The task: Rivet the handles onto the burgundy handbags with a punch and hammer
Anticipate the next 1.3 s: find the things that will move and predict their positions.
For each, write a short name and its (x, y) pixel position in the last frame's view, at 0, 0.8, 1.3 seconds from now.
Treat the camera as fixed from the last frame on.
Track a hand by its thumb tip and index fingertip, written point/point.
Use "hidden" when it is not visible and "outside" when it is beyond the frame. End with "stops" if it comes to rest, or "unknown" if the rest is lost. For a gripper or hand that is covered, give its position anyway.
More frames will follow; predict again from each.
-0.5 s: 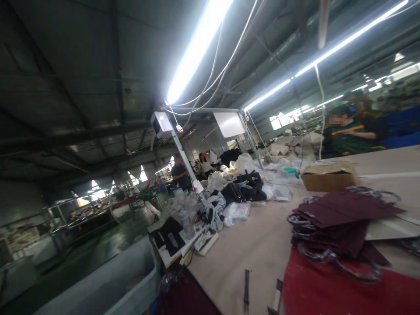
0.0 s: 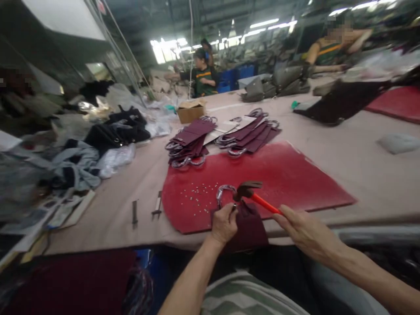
claw hammer with orange and black handle: (270, 208) (281, 210) (273, 194)
right hand: (279, 219)/(282, 223) (279, 214)/(287, 226) (248, 211)/(246, 195)

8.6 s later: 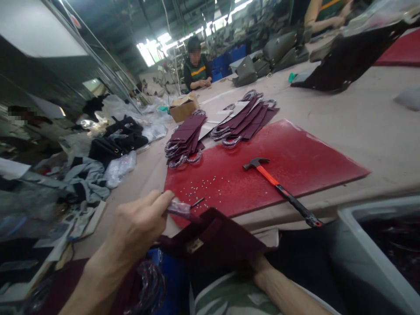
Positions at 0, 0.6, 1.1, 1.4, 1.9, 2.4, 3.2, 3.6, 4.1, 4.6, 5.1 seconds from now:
burgundy handbag with wrapped handle: (220, 241) (226, 219) (232, 222) (233, 224) (224, 221) (227, 218) (227, 219) (231, 219) stops
two-pronged metal punch: hidden (160, 205) (160, 205) (160, 205) (160, 205) (160, 205) (160, 201) (161, 201) (193, 212) (195, 211) (195, 215)
right hand: (234, 239)/(232, 242) (238, 211)/(232, 200) (228, 215)/(224, 196) (229, 216)/(224, 196) (224, 215)/(220, 198) (221, 216)/(217, 201) (220, 218)/(216, 200) stops

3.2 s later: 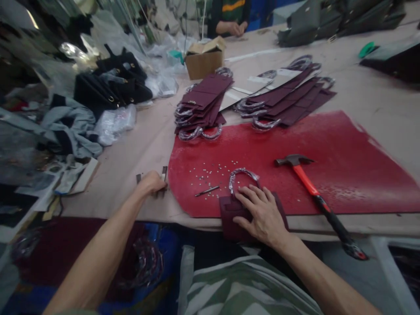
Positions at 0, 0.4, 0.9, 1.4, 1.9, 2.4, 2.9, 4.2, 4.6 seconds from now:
claw hammer with orange and black handle: (313, 192) (313, 192) (313, 192) (313, 192) (313, 192) (313, 192) (313, 192) (286, 213) (313, 186)
two-pronged metal punch: (163, 177) (170, 183) (208, 205) (213, 206) (212, 211) (219, 209) (223, 203) (228, 204) (225, 201)
left hand: (166, 186)/(162, 186) (179, 188)/(175, 186) (218, 207)/(218, 205) (222, 208)/(222, 205) (222, 209)/(223, 207) (227, 208)/(229, 208) (229, 207)/(232, 204) stops

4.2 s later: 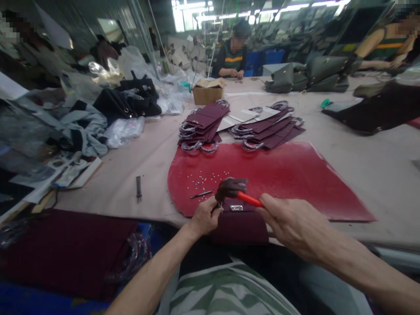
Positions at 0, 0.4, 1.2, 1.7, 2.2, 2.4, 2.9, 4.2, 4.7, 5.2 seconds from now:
claw hammer with orange and black handle: (261, 205) (287, 195) (295, 203) (295, 203) (295, 203) (295, 203) (295, 203) (347, 222) (337, 219) (289, 198)
two-pronged metal punch: (219, 204) (217, 200) (216, 201) (249, 204) (250, 208) (251, 208) (250, 208) (260, 203) stops
left hand: (220, 207)/(224, 203) (219, 207)/(223, 202) (220, 206)/(221, 204) (253, 209)/(256, 204) (254, 210)/(260, 207) (255, 210)/(260, 208) (253, 210)/(258, 207) (256, 210)/(262, 208) stops
right hand: (262, 205)/(265, 212) (280, 194)/(278, 191) (253, 218)/(252, 201) (253, 219)/(253, 201) (253, 218)/(254, 200) (253, 218)/(254, 200) (255, 218)/(256, 200) (343, 221)/(346, 235) (332, 219)/(338, 233) (262, 213)/(257, 199)

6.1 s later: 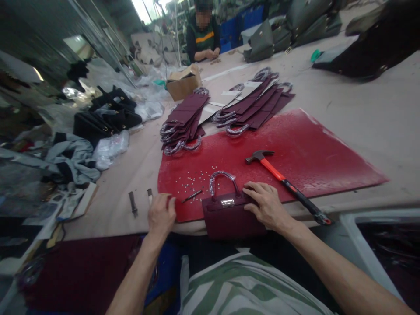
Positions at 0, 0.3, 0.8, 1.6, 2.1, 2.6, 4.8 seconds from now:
left hand: (174, 199)/(174, 198) (215, 207)/(217, 206) (207, 200)/(209, 205) (221, 215)/(215, 198) (225, 216)/(219, 201) (222, 214)/(219, 198) (143, 195)/(139, 197)
right hand: (247, 202)/(242, 190) (246, 201)/(243, 195) (246, 192)/(247, 195) (231, 212)/(229, 194) (233, 211)/(228, 195) stops

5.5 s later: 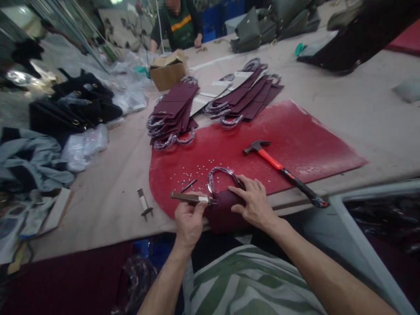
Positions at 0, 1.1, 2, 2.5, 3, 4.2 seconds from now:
claw hammer with orange and black handle: (281, 168) (281, 168) (281, 168) (288, 180) (348, 204) (284, 169)
flat metal chisel punch: (192, 199) (222, 203) (227, 200) (227, 197) (227, 194) (220, 202)
left hand: (203, 200)/(199, 196) (226, 203)/(228, 199) (228, 202)/(232, 198) (228, 201)/(231, 201) (228, 201)/(231, 201) (225, 202)/(228, 197)
right hand: (234, 204)/(228, 188) (235, 204)/(228, 188) (265, 177)/(265, 167) (278, 177)/(285, 185) (314, 222)/(318, 228) (236, 203)/(230, 188)

